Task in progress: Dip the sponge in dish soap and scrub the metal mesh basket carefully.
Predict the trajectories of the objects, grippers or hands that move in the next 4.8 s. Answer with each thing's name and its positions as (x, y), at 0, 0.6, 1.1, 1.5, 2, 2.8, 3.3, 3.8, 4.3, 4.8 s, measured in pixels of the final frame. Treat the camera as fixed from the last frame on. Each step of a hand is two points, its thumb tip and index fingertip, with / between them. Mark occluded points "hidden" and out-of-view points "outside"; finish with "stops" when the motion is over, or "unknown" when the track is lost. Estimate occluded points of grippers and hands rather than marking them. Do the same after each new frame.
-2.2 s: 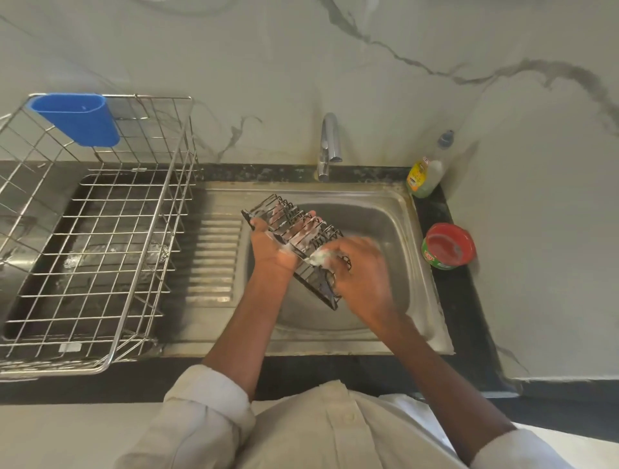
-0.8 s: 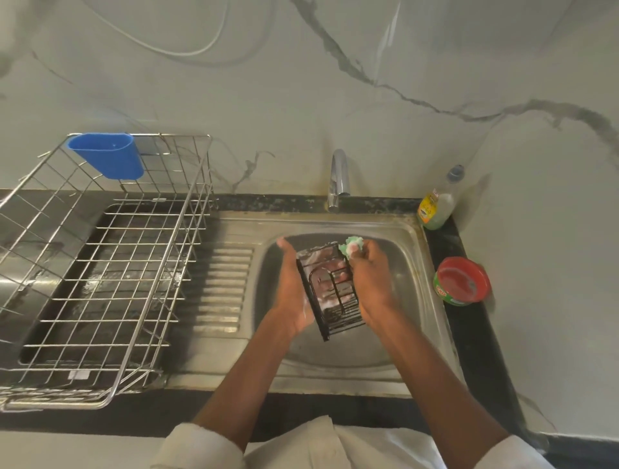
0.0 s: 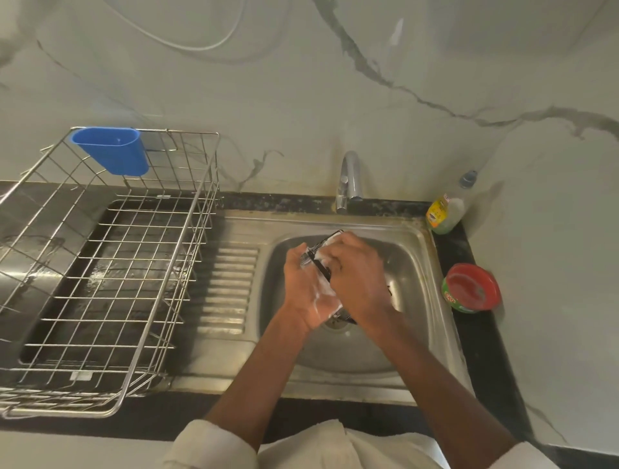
small black wire basket: (327, 271) (328, 283) (316, 280) (334, 286) (339, 287) (335, 277) (333, 281) (339, 282) (326, 281) (331, 282)
small soapy green sponge: (336, 244) (313, 238) (315, 267) (328, 247) (339, 248) (350, 239) (343, 255) (349, 255) (325, 270) (365, 272)
left hand: (312, 246)/(343, 254) (315, 244)/(345, 250) (302, 242)/(335, 251) (306, 244)/(345, 251) (312, 248)/(352, 257) (311, 238)/(338, 241) (294, 244)/(343, 251) (299, 242)/(346, 249) (295, 235)/(339, 248) (274, 240)/(320, 246)
right hand: (339, 259)/(324, 259) (314, 241)/(311, 233) (325, 274)/(314, 268) (335, 247)/(328, 239) (347, 245)/(339, 239) (353, 237)/(350, 230) (351, 255)/(341, 250) (357, 255)/(346, 244) (330, 272)/(319, 265) (372, 273)/(364, 267)

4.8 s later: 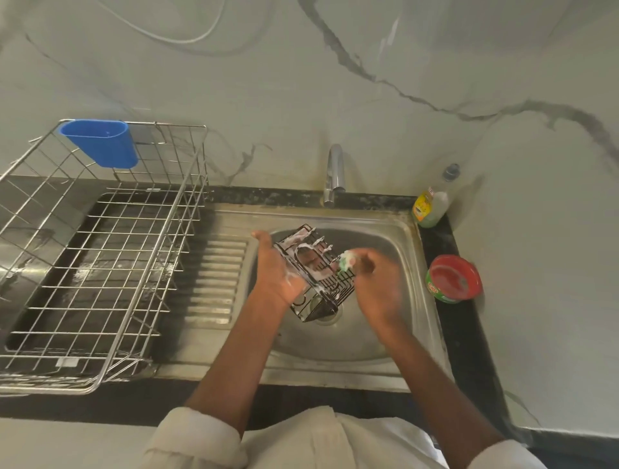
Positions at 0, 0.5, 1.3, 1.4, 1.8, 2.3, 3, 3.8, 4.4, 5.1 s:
small black wire basket: (314, 271) (322, 276) (307, 270) (312, 265) (303, 274) (294, 280) (305, 261) (299, 262) (295, 259) (301, 250)
small soapy green sponge: (346, 260) (343, 252) (324, 251) (336, 242) (326, 248) (289, 252) (322, 245) (297, 250) (309, 269) (315, 241)
left hand: (258, 229)/(304, 236) (295, 228)/(322, 235) (277, 228)/(318, 226) (283, 229)/(322, 226) (265, 231)/(307, 239) (266, 233)/(303, 237) (256, 220)/(302, 228) (255, 223)/(297, 232) (245, 228)/(287, 228) (263, 210)/(306, 221)
right hand: (352, 261)/(345, 255) (351, 249)/(345, 245) (332, 251)/(322, 245) (341, 242)/(331, 236) (335, 245)/(325, 237) (292, 257)/(284, 244) (332, 250)/(321, 240) (311, 250)/(300, 239) (314, 274)/(306, 267) (330, 248)/(317, 235)

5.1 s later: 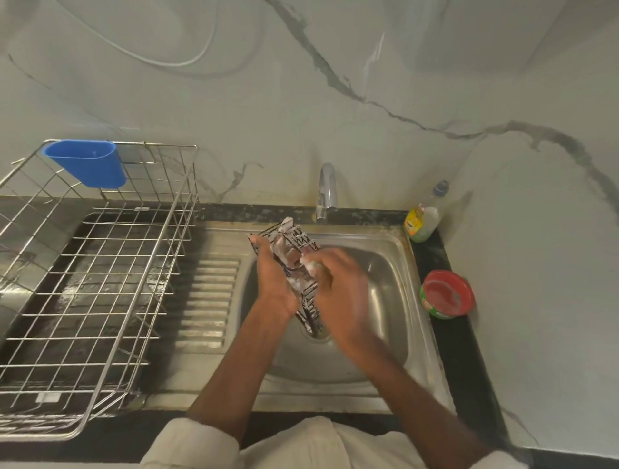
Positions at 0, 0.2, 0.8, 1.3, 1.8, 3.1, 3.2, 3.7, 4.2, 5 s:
small black wire basket: (295, 271) (301, 274) (298, 279) (296, 288) (298, 302) (304, 311) (300, 310) (310, 299) (296, 302) (299, 301)
small soapy green sponge: (309, 263) (344, 273) (326, 294) (301, 295) (311, 276) (327, 289) (328, 291) (338, 271) (304, 283) (324, 278)
left hand: (255, 232)/(300, 241) (245, 247)/(289, 245) (239, 274)/(268, 260) (241, 276)/(269, 268) (253, 278)/(283, 271) (248, 250)/(264, 257) (245, 241)/(265, 254) (265, 258)/(319, 270) (262, 259)/(312, 270) (263, 255)/(312, 266)
right hand: (324, 270)/(311, 258) (350, 280)/(346, 269) (325, 295)/(317, 289) (306, 300)/(297, 297) (326, 274)/(318, 266) (329, 290)/(328, 291) (329, 289)/(326, 291) (344, 275)/(337, 267) (314, 292)/(301, 278) (331, 275)/(318, 263)

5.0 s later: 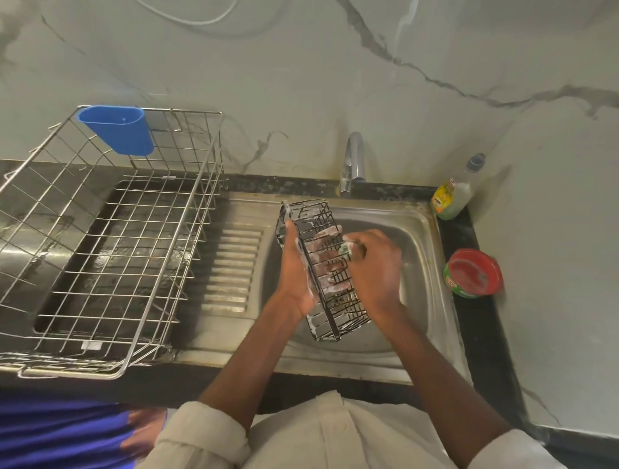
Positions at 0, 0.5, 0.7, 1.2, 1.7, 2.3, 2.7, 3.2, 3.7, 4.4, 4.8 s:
small black wire basket: (322, 271) (313, 276) (313, 276) (312, 266) (309, 250) (303, 258) (301, 261) (314, 256) (315, 257) (308, 251) (306, 257)
small soapy green sponge: (348, 250) (335, 269) (334, 274) (335, 251) (330, 229) (307, 252) (313, 266) (359, 251) (358, 239) (313, 237) (312, 261)
left hand: (288, 223)/(336, 237) (278, 231)/(326, 243) (279, 231)/(327, 244) (282, 216)/(328, 235) (285, 204)/(328, 223) (279, 212)/(321, 231) (275, 214)/(320, 229) (271, 211)/(319, 221) (313, 222)/(331, 226) (288, 226)/(333, 231) (281, 228)/(333, 234)
right hand: (355, 246)/(342, 234) (345, 274)/(332, 264) (338, 274)/(332, 264) (332, 251)/(323, 251) (337, 232)/(329, 219) (310, 258)/(299, 240) (322, 263)/(309, 251) (363, 252)/(356, 244) (358, 240)/(367, 229) (323, 245)/(309, 225) (321, 258)/(307, 248)

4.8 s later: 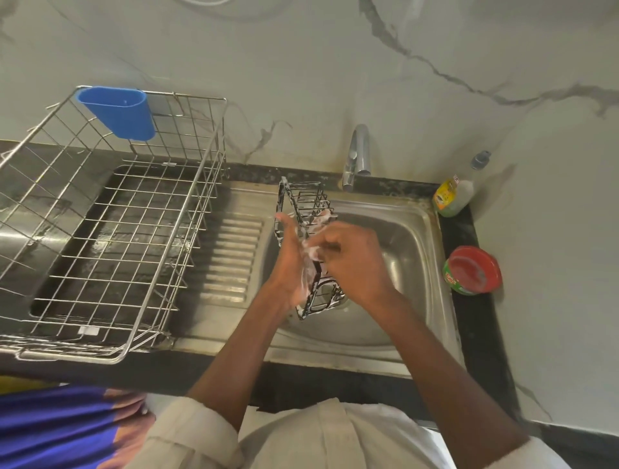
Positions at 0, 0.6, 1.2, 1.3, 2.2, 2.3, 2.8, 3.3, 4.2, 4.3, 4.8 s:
small black wire basket: (309, 248) (308, 252) (326, 275) (322, 279) (314, 266) (312, 266) (326, 263) (332, 266) (326, 266) (329, 271) (320, 265)
small soapy green sponge: (315, 251) (318, 242) (352, 234) (349, 238) (325, 285) (319, 261) (336, 225) (340, 229) (356, 267) (341, 233) (368, 281)
left hand: (286, 218)/(337, 226) (287, 216)/(339, 230) (287, 219)/(346, 235) (288, 223)/(348, 240) (276, 213)/(331, 228) (276, 211)/(333, 228) (288, 202)/(338, 223) (305, 215)/(350, 233) (306, 220)/(336, 230) (315, 228)/(336, 231) (294, 254)/(312, 242)
right hand: (325, 250)/(312, 238) (332, 245)/(314, 233) (357, 241)/(351, 228) (355, 243)/(350, 231) (329, 283)/(320, 278) (327, 263)/(316, 259) (344, 232)/(329, 220) (355, 233)/(338, 222) (366, 266)/(350, 254) (352, 236)/(338, 225) (374, 287)/(362, 271)

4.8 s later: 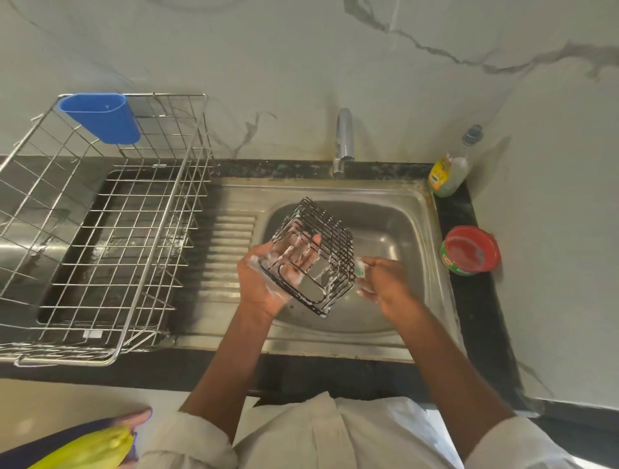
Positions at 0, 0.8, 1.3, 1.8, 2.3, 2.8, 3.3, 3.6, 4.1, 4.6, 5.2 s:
small black wire basket: (309, 256) (328, 261) (334, 254) (339, 245) (321, 248) (326, 249) (323, 246) (318, 247) (314, 244) (316, 242) (314, 247)
small soapy green sponge: (360, 269) (360, 237) (355, 224) (301, 236) (354, 246) (330, 243) (296, 259) (343, 247) (338, 247) (333, 249) (367, 228)
left hand: (281, 248)/(300, 234) (282, 258)/(280, 243) (289, 215)/(297, 226) (285, 219)/(296, 228) (279, 229)/(288, 233) (274, 228)/(283, 228) (277, 228)/(283, 230) (275, 232)/(285, 233) (267, 234)/(273, 235) (263, 240)/(264, 239) (259, 237)/(260, 244)
right hand: (367, 274)/(353, 259) (366, 247)/(354, 223) (360, 225)/(343, 212) (327, 237)/(312, 227) (364, 257)/(349, 235) (341, 247)/(331, 235) (305, 263)/(293, 254) (353, 253)/(346, 240) (348, 250)/(340, 243) (348, 252)/(338, 245) (378, 240)/(368, 224)

